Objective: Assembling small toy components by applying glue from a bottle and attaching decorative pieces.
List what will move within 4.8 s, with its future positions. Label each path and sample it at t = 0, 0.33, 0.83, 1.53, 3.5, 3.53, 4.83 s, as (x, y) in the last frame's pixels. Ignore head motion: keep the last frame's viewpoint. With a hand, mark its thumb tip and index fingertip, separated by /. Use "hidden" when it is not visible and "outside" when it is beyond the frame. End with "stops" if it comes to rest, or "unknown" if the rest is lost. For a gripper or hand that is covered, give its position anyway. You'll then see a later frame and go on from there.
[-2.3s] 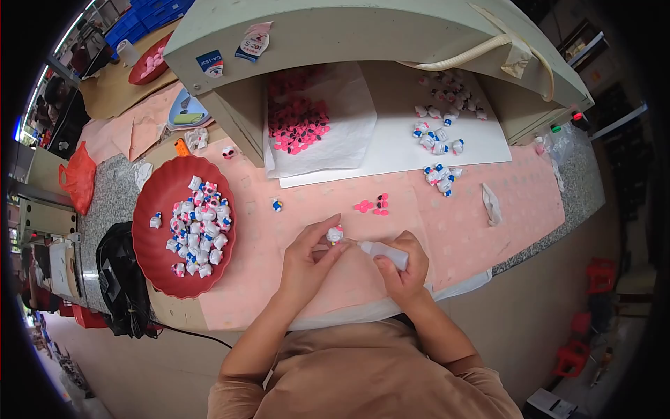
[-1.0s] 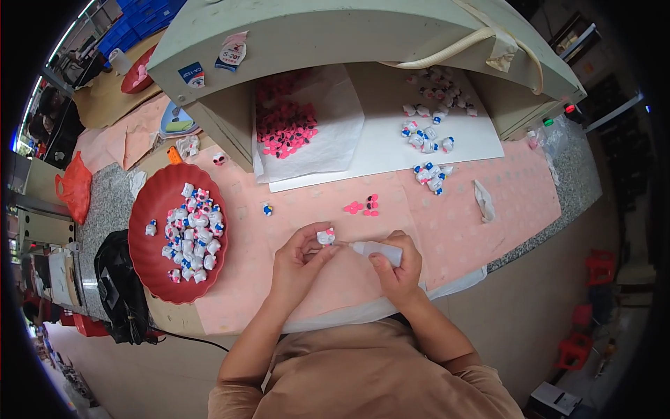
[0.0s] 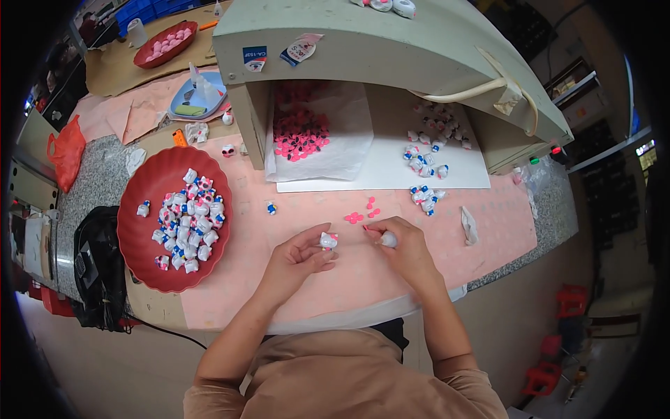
translucent glue bottle: (387, 240) (385, 251) (375, 248) (369, 255) (371, 248) (374, 251) (369, 259)
white and blue cat figurine: (329, 241) (336, 244) (338, 249) (341, 252) hidden hidden hidden
tiny pink toy sunglasses: (365, 227) (346, 249) (339, 252) (347, 251) hidden hidden hidden
left hand: (329, 255)/(329, 227) (335, 257)/(335, 230) (337, 261)/(339, 235) (334, 258)/(341, 242) (317, 248)/(309, 217) (318, 249)/(310, 218) (321, 256)/(317, 228)
right hand: (377, 240)/(376, 227) (356, 253)/(354, 249) (348, 255)/(355, 251) (341, 261)/(347, 249) (365, 249)/(370, 240) (368, 250)/(372, 241) (354, 260)/(368, 249)

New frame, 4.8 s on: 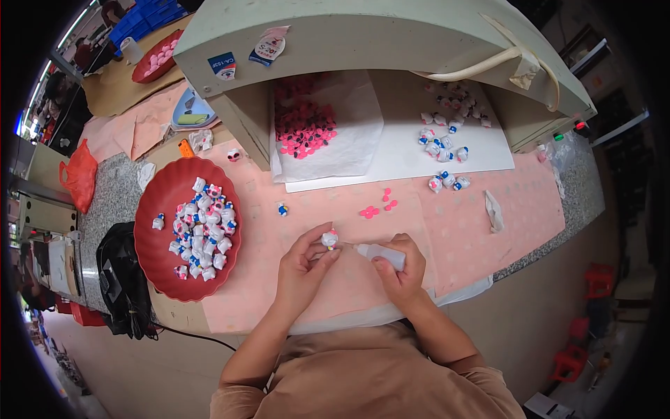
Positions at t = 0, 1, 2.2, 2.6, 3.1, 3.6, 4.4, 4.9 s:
translucent glue bottle: (383, 257) (384, 254) (382, 240) (384, 238) (393, 242) (379, 245) (374, 250) (373, 247)
white and blue cat figurine: (330, 240) (327, 240) (328, 236) (328, 236) (336, 242) (342, 247) (343, 251) (341, 253)
tiny pink toy sunglasses: (366, 212) (366, 212) (366, 230) (355, 235) (352, 249) (343, 252) stops
left hand: (336, 255)/(329, 226) (334, 253)/(327, 230) (331, 251)/(327, 223) (330, 250)/(327, 222) (338, 257)/(334, 227) (341, 260)/(340, 232) (339, 260)/(343, 240) (334, 262)/(341, 246)
right hand: (368, 259)/(382, 247) (373, 256)/(383, 247) (378, 239)/(380, 231) (361, 239)/(361, 229) (364, 247)/(363, 244) (354, 254)/(357, 251) (348, 261)/(354, 247) (346, 260)/(348, 247)

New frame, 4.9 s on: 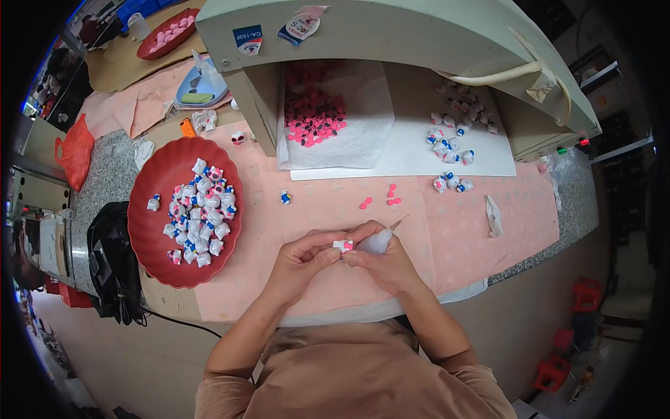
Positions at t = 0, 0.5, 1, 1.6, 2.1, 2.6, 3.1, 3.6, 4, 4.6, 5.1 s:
translucent glue bottle: (377, 242) (428, 239) (458, 230) (403, 245) (393, 255) (388, 254) (391, 254) (392, 255) (393, 254) (396, 224) (389, 224)
white and blue cat figurine: (440, 184) (440, 184) (422, 188) (330, 231) (338, 232) (340, 234) (338, 233) (339, 234) (339, 234) (331, 225) (330, 226)
tiny pink toy sunglasses: (365, 203) (365, 203) (365, 203) (365, 203) (365, 203) (365, 203) (365, 203) (365, 203) (365, 203) (365, 203) (349, 223)
left hand: (337, 255)/(344, 239) (350, 209)/(349, 179) (420, 199)/(425, 183) (330, 234)/(331, 215) (342, 245)/(339, 219) (344, 246)/(343, 220) (342, 246)/(341, 222) (341, 246)/(341, 221) (341, 246)/(341, 222) (334, 240)/(331, 213) (330, 241)/(325, 210)
right hand: (349, 254)/(352, 240) (416, 237)/(423, 220) (459, 230)/(456, 227) (394, 245)/(404, 235) (378, 256)/(394, 245) (373, 256)/(389, 244) (377, 255)/(391, 246) (377, 256)/(391, 246) (379, 255)/(392, 246) (381, 228)/(396, 213) (359, 228)/(358, 222)

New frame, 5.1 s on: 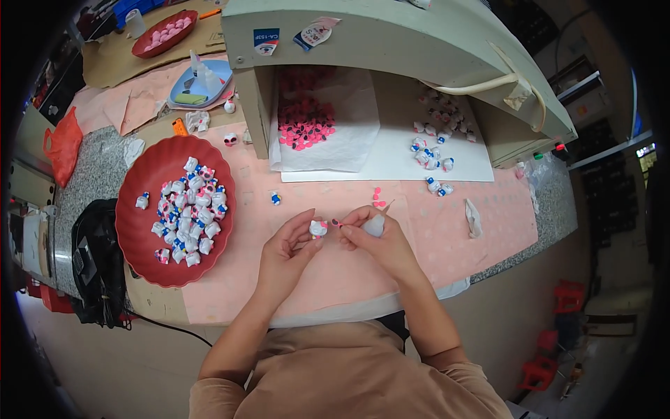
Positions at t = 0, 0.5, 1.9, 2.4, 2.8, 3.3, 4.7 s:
translucent glue bottle: (375, 224) (363, 237) (388, 242) (430, 233) (428, 233) (385, 250) (385, 251)
white and blue cat figurine: (318, 227) (326, 234) (300, 236) hidden hidden hidden hidden
white and blue cat figurine: hidden hidden (439, 186) (443, 187) (410, 198) (334, 226) (336, 229)
tiny pink toy sunglasses: (337, 223) (326, 240) (308, 235) hidden hidden hidden hidden
left hand: (318, 241)/(313, 212) (324, 246)/(323, 219) (288, 245)/(290, 226) (423, 197)/(439, 179) (405, 198)/(409, 189) (335, 242)/(332, 214) (338, 244)/(334, 220)
right hand: (346, 229)/(345, 223) (339, 240)/(339, 237) (363, 246)/(359, 237) (413, 237)/(420, 223) (429, 235)/(425, 231) (376, 249)/(387, 242) (374, 251)/(385, 245)

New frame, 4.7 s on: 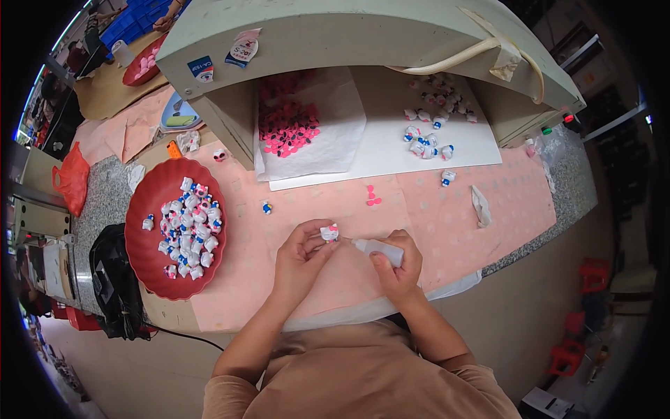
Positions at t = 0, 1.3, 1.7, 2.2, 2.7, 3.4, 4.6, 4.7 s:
translucent glue bottle: (381, 251) (395, 209) (379, 229) (375, 232) (373, 236) (419, 228) (407, 227) (406, 228)
white and blue cat figurine: (329, 233) (333, 232) (332, 229) (337, 238) (341, 241) hidden hidden hidden
tiny pink toy sunglasses: (374, 201) (375, 205) (339, 237) (336, 242) (346, 240) hidden hidden hidden
left hand: (334, 247)/(328, 223) (337, 244)/(332, 214) (336, 243)/(332, 218) (338, 248)/(337, 223) (334, 248)/(340, 231) (208, 226)/(191, 204) (308, 215)/(322, 205) (310, 220)/(321, 209)
right hand: (369, 253)/(380, 245) (382, 209)/(386, 203) (354, 237)/(352, 234) (350, 241)/(352, 240) (346, 247)/(350, 235) (399, 226)/(401, 216) (408, 224)/(407, 227) (406, 226)/(406, 228)

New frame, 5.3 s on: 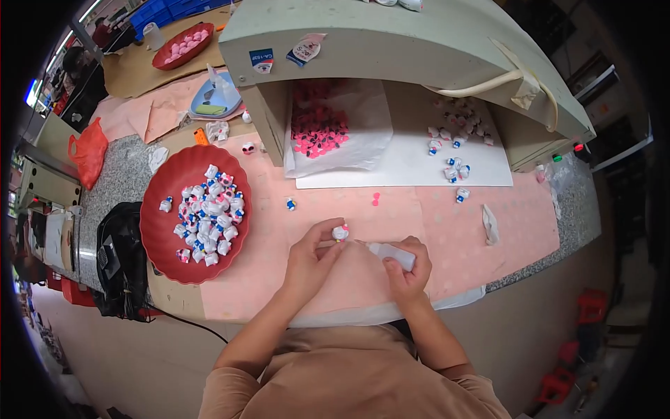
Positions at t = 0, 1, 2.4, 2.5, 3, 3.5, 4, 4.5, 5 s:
translucent glue bottle: (393, 256) (386, 258) (394, 237) (402, 225) (382, 203) (403, 222) (383, 236) (382, 237) (381, 243)
white and blue cat figurine: (340, 231) (342, 236) (338, 232) (336, 228) (336, 227) (343, 227) (345, 233) (347, 238) (350, 244)
tiny pink toy sunglasses: (376, 199) (376, 199) (376, 199) (376, 199) (368, 202) (372, 217) (347, 238) (347, 243) (356, 245)
left hand: (343, 246)/(341, 221) (345, 248)/(344, 225) (341, 245)/(338, 224) (340, 242)/(336, 220) (341, 241)/(337, 217) (342, 239)/(339, 214) (344, 247)/(343, 220) (345, 249)/(346, 227) (343, 251)/(350, 235)
right hand: (383, 256)/(395, 246) (372, 261)/(387, 250) (385, 241)/(395, 232) (385, 223)/(394, 214) (375, 209)/(378, 200) (378, 222)/(381, 220) (359, 241)/(358, 238) (358, 243)/(363, 238) (353, 253)/(356, 242)

